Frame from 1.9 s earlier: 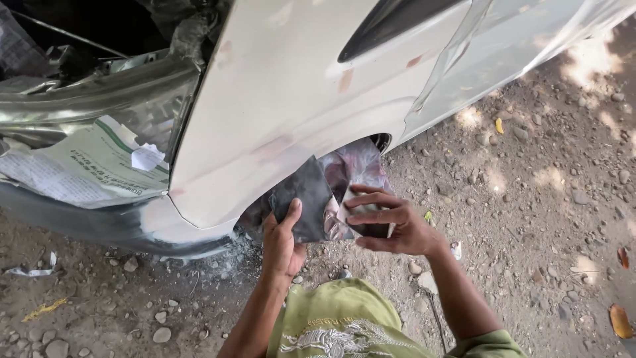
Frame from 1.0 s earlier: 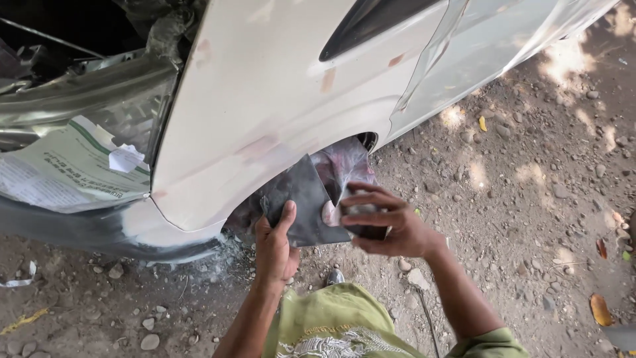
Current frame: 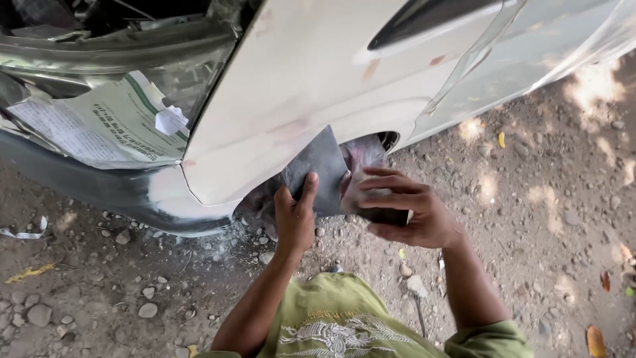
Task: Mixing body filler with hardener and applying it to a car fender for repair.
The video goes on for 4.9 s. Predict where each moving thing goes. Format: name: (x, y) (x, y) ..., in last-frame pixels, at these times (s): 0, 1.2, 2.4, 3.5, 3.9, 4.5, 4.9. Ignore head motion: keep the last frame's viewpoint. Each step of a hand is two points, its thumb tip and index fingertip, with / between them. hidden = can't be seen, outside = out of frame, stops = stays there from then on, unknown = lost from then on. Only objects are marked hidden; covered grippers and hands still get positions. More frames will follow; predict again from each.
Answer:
large metal mixing plate with pink filler: (318, 174) (320, 177) (318, 176) (310, 174) (297, 169) (289, 162) (303, 160)
small metal filler spreader: (380, 199) (367, 191) (362, 202) (370, 176) (342, 189) (343, 202) (390, 164)
left hand: (313, 176)/(316, 189) (314, 182)/(319, 185) (315, 191)/(319, 185) (305, 179)/(311, 191) (282, 162)/(280, 157) (281, 176)/(292, 172) (293, 163)/(296, 181)
right hand: (365, 231)/(356, 206) (367, 210)/(352, 188) (359, 223)/(339, 215) (365, 210)/(347, 191) (332, 226)/(328, 196) (324, 229)/(318, 207) (371, 196)/(359, 174)

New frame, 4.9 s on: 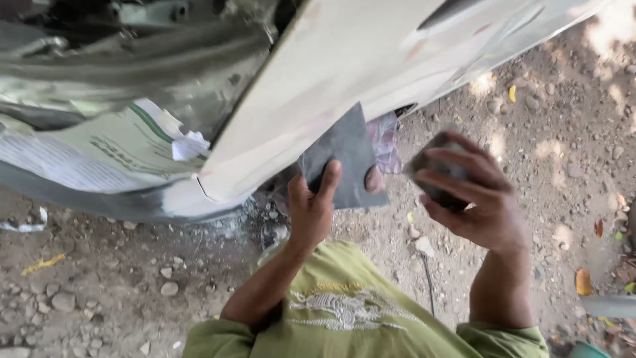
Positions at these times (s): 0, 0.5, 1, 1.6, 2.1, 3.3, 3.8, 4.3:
large metal mixing plate with pink filler: (344, 162) (364, 169) (338, 157) (348, 144) (336, 159) (346, 195) (369, 170) (357, 161)
small metal filler spreader: (441, 173) (416, 189) (410, 179) (394, 196) (396, 192) (467, 190) (408, 228) (433, 199)
left hand: (335, 166)/(334, 183) (362, 173)/(353, 192) (323, 150)/(326, 154) (337, 156)/(350, 139) (324, 147)/(327, 150) (342, 182)/(350, 162) (354, 160)/(360, 157) (344, 152)/(344, 156)
right hand: (416, 203)/(409, 183) (409, 213)/(403, 187) (390, 216)/(389, 188) (372, 220)/(366, 196) (374, 223)/(374, 190) (500, 225)/(507, 176) (407, 281)/(412, 258) (403, 237)/(409, 206)

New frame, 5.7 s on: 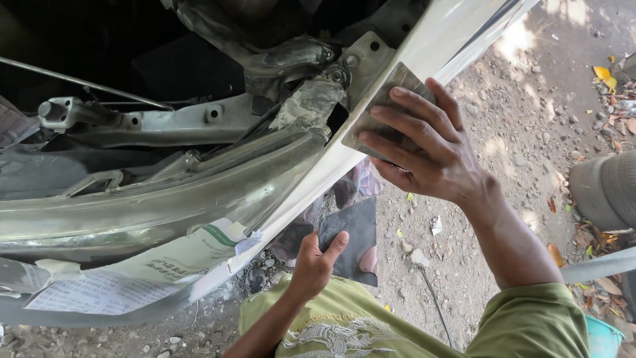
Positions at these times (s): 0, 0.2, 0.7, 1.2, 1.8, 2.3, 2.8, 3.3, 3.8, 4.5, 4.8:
large metal mixing plate with pink filler: (351, 242) (352, 242) (351, 240) (349, 239) (346, 242) (343, 240) (340, 242) stops
small metal filler spreader: (389, 114) (385, 114) (387, 107) (378, 103) (368, 108) (365, 107) (369, 107) (373, 105) (381, 94) (380, 105) (360, 104)
left hand: (345, 233)/(347, 241) (348, 235)/(347, 246) (346, 232)/(347, 241) (345, 231)/(347, 239) (341, 233)/(341, 242) (337, 231)/(338, 242) (336, 234)/(334, 247) (335, 234)/(330, 248) (333, 234)/(327, 250) (332, 236)/(327, 250) (336, 236)/(335, 248)
right hand: (368, 159)/(361, 142) (370, 154)/(357, 138) (370, 154)/(360, 137) (362, 153)/(353, 135) (352, 152)/(341, 140) (351, 150)/(337, 137) (351, 148)/(341, 137) (353, 146)/(344, 133) (360, 138)/(351, 119) (360, 144)/(351, 129) (346, 149)/(333, 135)

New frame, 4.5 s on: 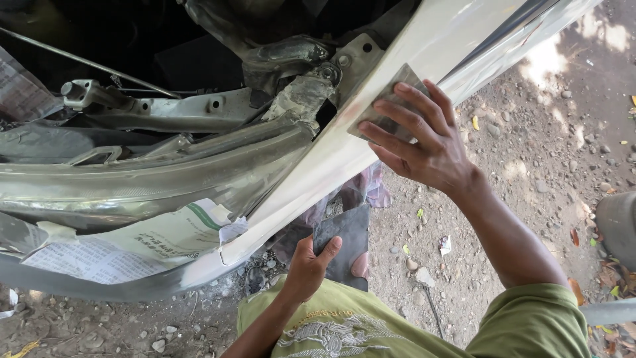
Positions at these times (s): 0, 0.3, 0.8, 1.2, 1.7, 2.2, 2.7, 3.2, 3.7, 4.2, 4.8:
large metal mixing plate with pink filler: (343, 247) (346, 248) (348, 249) (333, 235) (314, 204) (283, 241) (287, 243) (291, 246) (296, 224) (286, 237) (287, 220)
small metal filler spreader: (392, 110) (371, 109) (378, 116) (397, 139) (377, 215) (366, 117) (373, 122) (366, 122) (380, 194) (377, 136) (376, 150)
left hand: (339, 239)/(333, 253) (343, 240)/(341, 252) (345, 241)/(342, 254) (325, 239)/(320, 255) (305, 209)/(299, 228) (271, 245)/(269, 259) (273, 250)/(270, 266) (279, 252)/(275, 262) (287, 235)/(286, 254) (271, 247)/(273, 255) (277, 228)/(277, 244)
right hand: (370, 149)/(361, 134) (356, 153)/(342, 139) (360, 157)/(348, 145) (382, 176)/(372, 156) (385, 249)/(361, 245) (349, 156)/(334, 144) (356, 159)/(346, 148) (345, 159)/(335, 148) (362, 226)/(359, 203) (353, 173)/(349, 158) (360, 180)/(350, 157)

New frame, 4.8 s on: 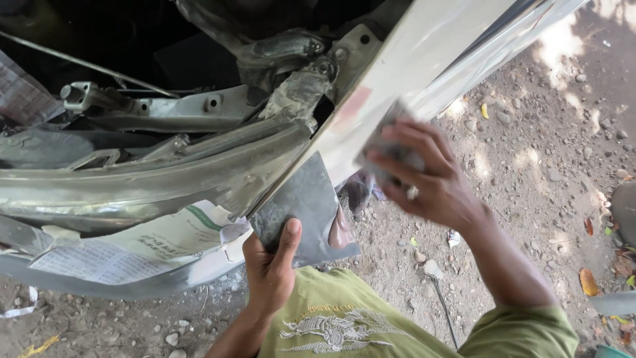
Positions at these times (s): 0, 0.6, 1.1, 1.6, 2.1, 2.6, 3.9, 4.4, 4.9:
large metal mixing plate with pink filler: (304, 216) (320, 218) (314, 220) (311, 221) (310, 222) (319, 221) (356, 245) (403, 222) (376, 218)
small metal filler spreader: (394, 146) (377, 102) (394, 112) (394, 182) (375, 111) (387, 233) (472, 264) (425, 254) (433, 239)
left hand: (294, 223)/(294, 239) (307, 224)/(300, 251) (303, 225)/(300, 244) (295, 214)/(297, 209) (296, 229)/(294, 249) (300, 233)/(301, 243) (341, 243)/(342, 239) (402, 236)/(399, 226) (364, 213)/(363, 218)
right hand: (377, 176)/(368, 153) (359, 150)/(359, 119) (375, 149)/(374, 123) (383, 229)/(375, 201) (359, 151)/(352, 132) (383, 284)/(376, 253) (521, 280)/(472, 248) (405, 283)/(404, 254) (424, 273)/(424, 243)

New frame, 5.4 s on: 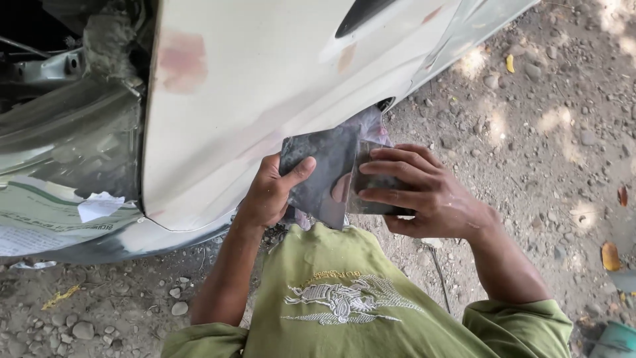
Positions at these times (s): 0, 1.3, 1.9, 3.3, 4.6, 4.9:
large metal mixing plate with pink filler: (320, 172) (293, 175) (293, 172) (305, 144) (286, 162) (282, 163)
small metal filler spreader: (382, 179) (361, 78) (360, 61) (377, 154) (371, 58) (367, 55)
left hand: (312, 160)/(315, 143) (281, 174)/(282, 168) (282, 172)/(284, 166) (290, 137)/(294, 131) (274, 162)/(278, 160) (270, 162)/(272, 154)
right hand: (383, 214)/(362, 195) (344, 108)/(349, 72) (337, 88)/(347, 51) (369, 190)/(357, 160) (354, 88)/(359, 54) (349, 86)/(353, 52)

